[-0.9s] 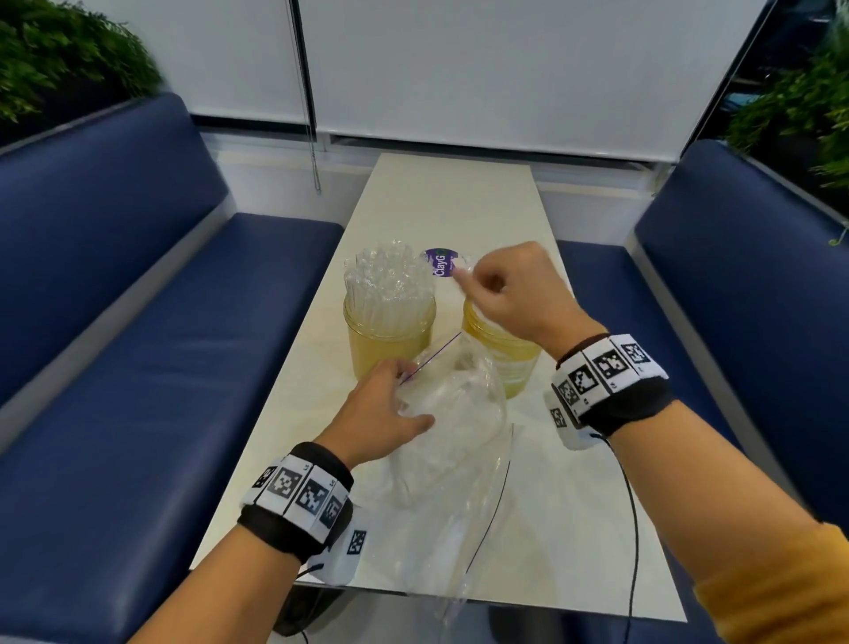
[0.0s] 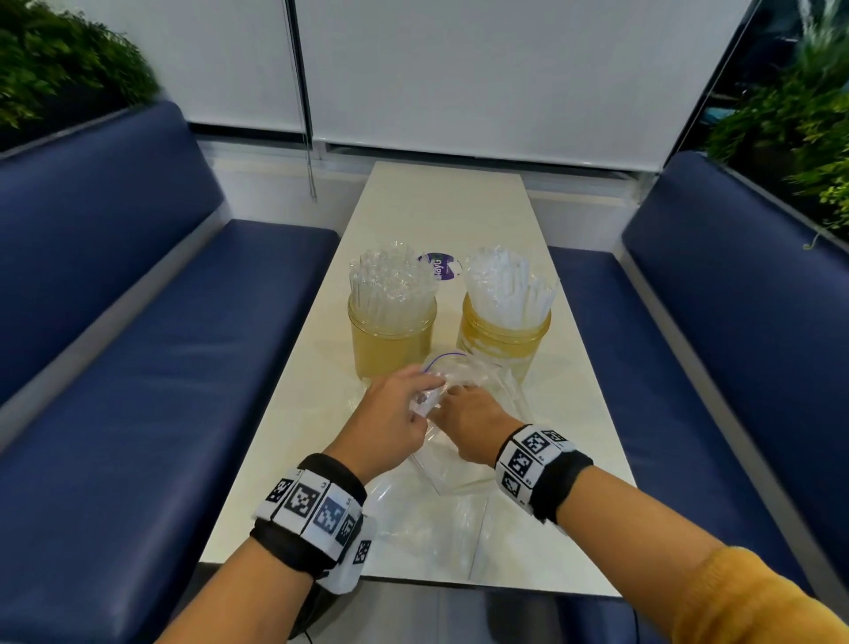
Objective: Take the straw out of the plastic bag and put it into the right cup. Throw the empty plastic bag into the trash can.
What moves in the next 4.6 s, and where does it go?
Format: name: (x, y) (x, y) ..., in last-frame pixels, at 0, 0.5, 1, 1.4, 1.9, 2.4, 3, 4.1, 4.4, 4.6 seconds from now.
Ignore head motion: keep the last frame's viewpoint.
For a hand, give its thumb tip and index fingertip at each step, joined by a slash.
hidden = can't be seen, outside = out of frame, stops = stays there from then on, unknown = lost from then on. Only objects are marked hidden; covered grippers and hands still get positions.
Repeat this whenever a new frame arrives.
clear plastic zip bag: (451, 458) (445, 453) (428, 456) (415, 461) (430, 453) (446, 466) (446, 466) (446, 466) (446, 466) (383, 456)
clear wrapped straw: hidden hidden hidden (459, 406) (508, 276) (501, 234) (536, 263) hidden hidden hidden
left hand: (411, 412)/(446, 376) (399, 380)/(401, 375) (364, 389)/(362, 373) (321, 407)/(328, 393) (358, 372)/(350, 382) (505, 186)/(517, 207) (542, 262)/(533, 261) (507, 193)/(515, 176) (406, 239)/(423, 254) (323, 368)/(312, 368)
right hand: (458, 433)/(433, 409) (466, 426)/(448, 402) (465, 418)/(447, 403) (487, 379)/(536, 408) (565, 292)/(572, 324) (529, 315)/(508, 333) (593, 287)/(590, 267) (536, 244)/(519, 243) (411, 344)/(445, 397) (423, 384)/(428, 404)

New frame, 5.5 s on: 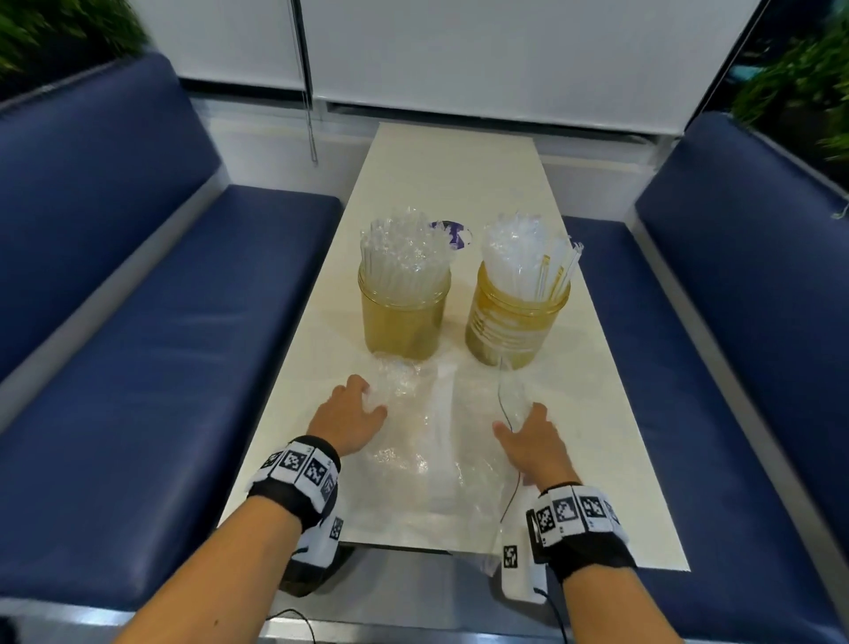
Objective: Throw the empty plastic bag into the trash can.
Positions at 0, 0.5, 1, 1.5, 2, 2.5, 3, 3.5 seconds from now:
clear plastic zip bag: (435, 438) (449, 387) (438, 386) (411, 379) (402, 364) (381, 385) hidden hidden
left hand: (383, 406)/(367, 390) (375, 347)/(381, 338) (332, 353)/(328, 364) (327, 328)/(351, 360) (382, 348)/(367, 257) (316, 327)/(325, 319) unknown
right hand: (494, 420)/(531, 406) (500, 403)/(500, 369) (561, 388)/(518, 384) (434, 453)/(420, 331) (459, 369)/(428, 331) (420, 457)/(424, 382) unknown

